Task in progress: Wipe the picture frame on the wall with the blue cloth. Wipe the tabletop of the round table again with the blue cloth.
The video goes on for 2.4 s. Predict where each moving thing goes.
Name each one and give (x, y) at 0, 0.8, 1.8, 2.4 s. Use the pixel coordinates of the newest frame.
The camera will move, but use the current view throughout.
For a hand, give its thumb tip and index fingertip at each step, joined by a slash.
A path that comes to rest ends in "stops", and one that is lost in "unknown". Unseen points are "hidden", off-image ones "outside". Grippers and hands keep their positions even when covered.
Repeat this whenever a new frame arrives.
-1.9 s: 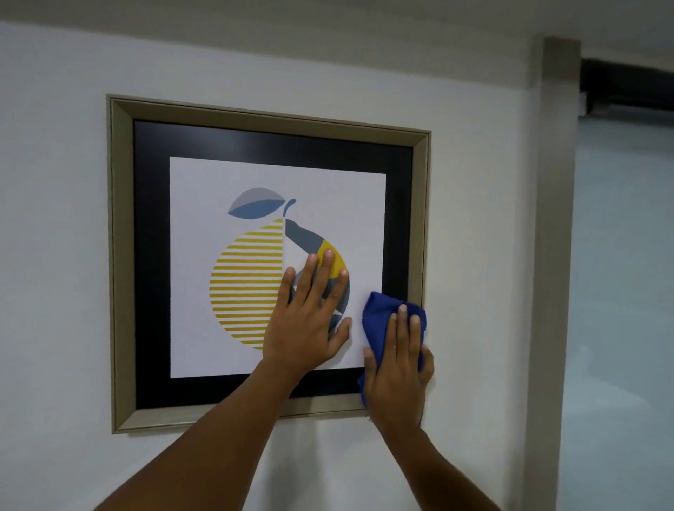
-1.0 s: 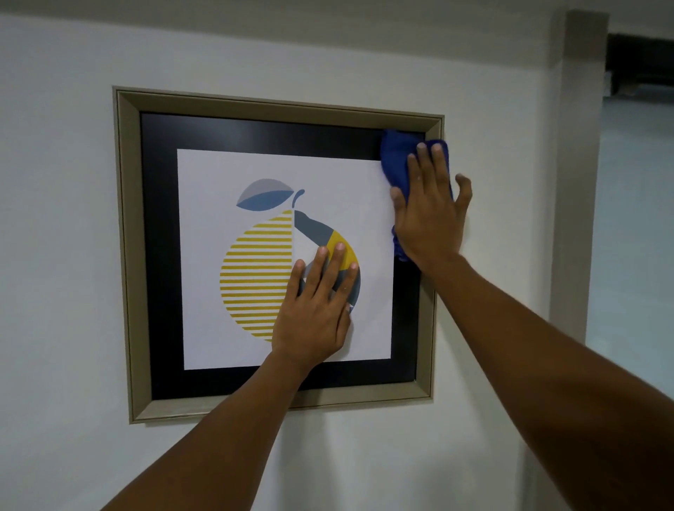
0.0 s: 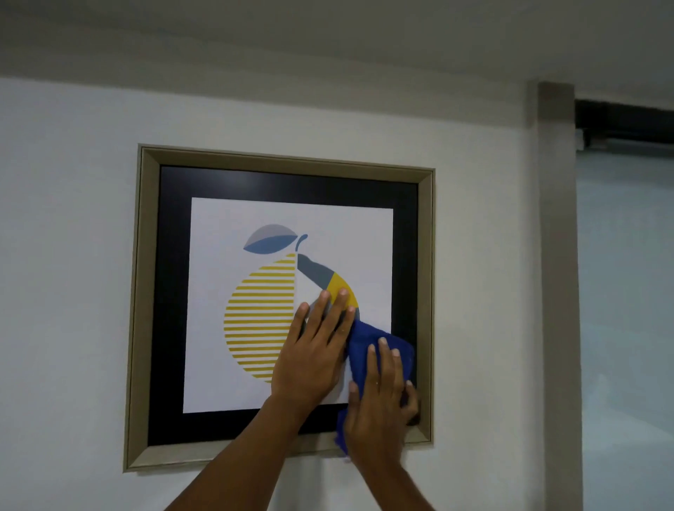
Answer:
blue cloth: (375, 385) (408, 310) outside outside
left hand: (345, 341)/(345, 303) (349, 349)/(347, 305) outside outside
right hand: (363, 376)/(377, 348) (398, 305)/(413, 272) outside outside

